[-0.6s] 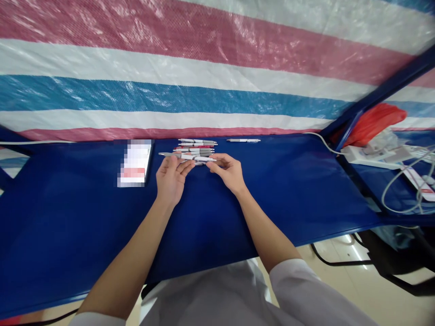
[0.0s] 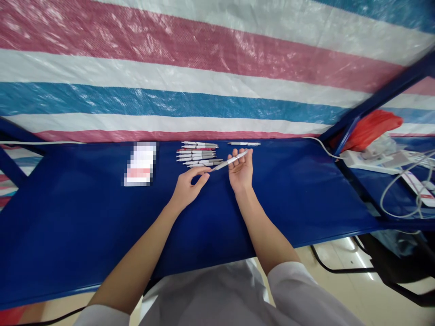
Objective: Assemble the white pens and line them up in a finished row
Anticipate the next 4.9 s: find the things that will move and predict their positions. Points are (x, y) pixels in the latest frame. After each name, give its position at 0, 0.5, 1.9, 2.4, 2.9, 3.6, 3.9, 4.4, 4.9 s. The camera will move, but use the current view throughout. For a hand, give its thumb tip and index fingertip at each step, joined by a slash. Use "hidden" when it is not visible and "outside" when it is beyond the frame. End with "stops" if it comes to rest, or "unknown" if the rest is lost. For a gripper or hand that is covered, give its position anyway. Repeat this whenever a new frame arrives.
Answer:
white pen with grey grip: (230, 161) (242, 164) (234, 164) stops
left hand: (209, 174)/(211, 170) (216, 190)/(220, 180) (210, 202)/(219, 185) stops
right hand: (251, 150)/(244, 151) (265, 152)/(258, 159) (258, 154)/(253, 163) (257, 156)/(251, 165) (257, 154)/(249, 164) (255, 155)/(249, 164) (254, 155)/(249, 163) (254, 155)/(249, 164) (262, 155)/(251, 164)

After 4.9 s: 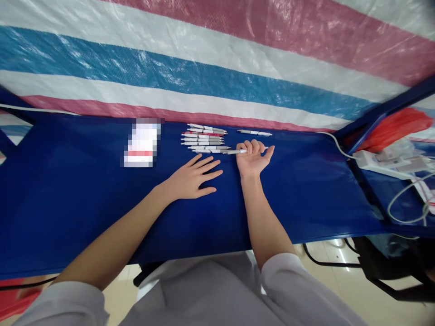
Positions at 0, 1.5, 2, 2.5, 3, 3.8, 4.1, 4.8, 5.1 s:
white pen with grey grip: (242, 151) (238, 156) (228, 163) (244, 147) (251, 138) (251, 134) (251, 135) (256, 134) (256, 134)
left hand: (215, 189)/(223, 173) (219, 159)/(221, 158) (217, 164)/(218, 163) (216, 174)/(220, 162) (215, 184)/(225, 171) (216, 183)/(225, 171) (216, 183)/(225, 171) (214, 183)/(222, 172) (207, 184)/(214, 171)
right hand: (275, 145)/(261, 154) (266, 142)/(255, 154) (227, 167)/(219, 161) (246, 151)/(239, 147) (250, 139)/(244, 137) (251, 135)/(247, 134) (253, 135)/(248, 133) (235, 151)/(231, 144) (222, 173)/(219, 161)

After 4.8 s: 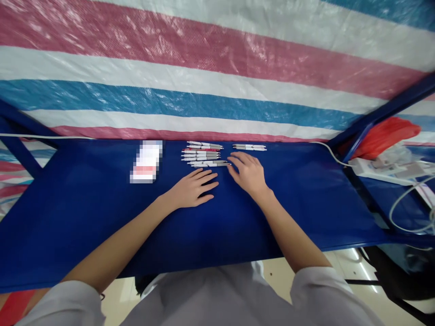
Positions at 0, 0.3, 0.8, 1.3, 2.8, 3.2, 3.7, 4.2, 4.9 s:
white pen barrel: (209, 165) (209, 165) (209, 165) (211, 167) (217, 175) (215, 176) (215, 176) stops
left hand: (213, 196)/(220, 185) (205, 197)/(212, 184) (208, 178)/(211, 171) (208, 169)/(209, 169) (221, 175)/(220, 175) (219, 174)/(220, 177) (220, 172)/(221, 174) (219, 172)/(220, 173) (217, 171)/(219, 171)
right hand: (231, 165)/(227, 158) (219, 186)/(217, 174) (219, 187)/(215, 177) (220, 186)/(216, 177) (228, 153)/(228, 152) (227, 152)/(229, 153) (229, 151)/(230, 152) (228, 152)/(228, 151) (226, 153)/(228, 151)

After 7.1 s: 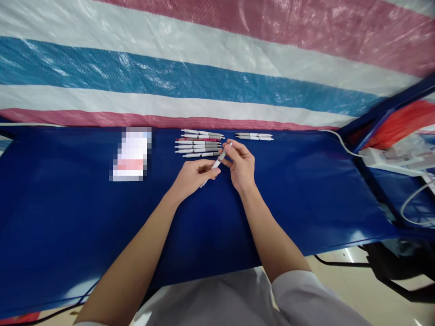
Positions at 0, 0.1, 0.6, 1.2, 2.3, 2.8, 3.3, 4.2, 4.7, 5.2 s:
white pen barrel: (211, 170) (212, 167) (209, 171) (212, 166) (211, 164) (212, 166) (211, 166) (213, 169) (208, 181) (208, 179)
grey pen grip section: (223, 155) (223, 153) (224, 152) (222, 154) (223, 152) (223, 152) (224, 152) (224, 156) (227, 153) (243, 145)
right hand: (227, 146)/(228, 141) (227, 145)/(228, 141) (228, 146)/(229, 140) (226, 146)/(229, 140) (226, 147)/(228, 142) (229, 147)/(230, 140) (227, 146)/(232, 143) (228, 149)/(229, 143) (232, 145)/(231, 139) (251, 140)/(250, 134)

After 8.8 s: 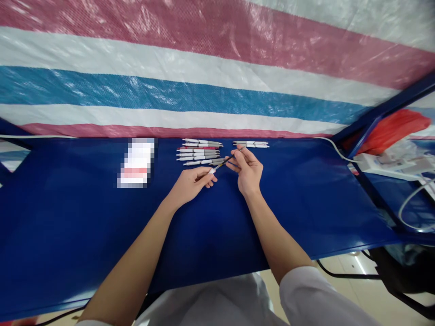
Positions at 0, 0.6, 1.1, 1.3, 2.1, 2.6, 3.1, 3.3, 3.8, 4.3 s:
white pen barrel: (207, 175) (198, 168) (200, 168) (200, 168) (207, 170) (210, 175) (198, 166) stops
thin black ink refill: (225, 162) (221, 167) (220, 167) (219, 166) (221, 167) (221, 166) (219, 167) (218, 168) (222, 162) (223, 163)
left hand: (216, 174)/(218, 175) (201, 160)/(198, 157) (203, 162)/(203, 155) (203, 163)/(205, 155) (212, 172)/(212, 167) (214, 174)/(214, 175) (201, 161)/(195, 157) stops
right hand: (237, 151)/(236, 146) (227, 155)/(226, 149) (223, 157)/(222, 150) (225, 156)/(222, 150) (226, 156)/(224, 150) (226, 156)/(224, 151) (226, 156)/(223, 151) (226, 156)/(222, 151) (228, 157)/(222, 153) (223, 165)/(215, 160)

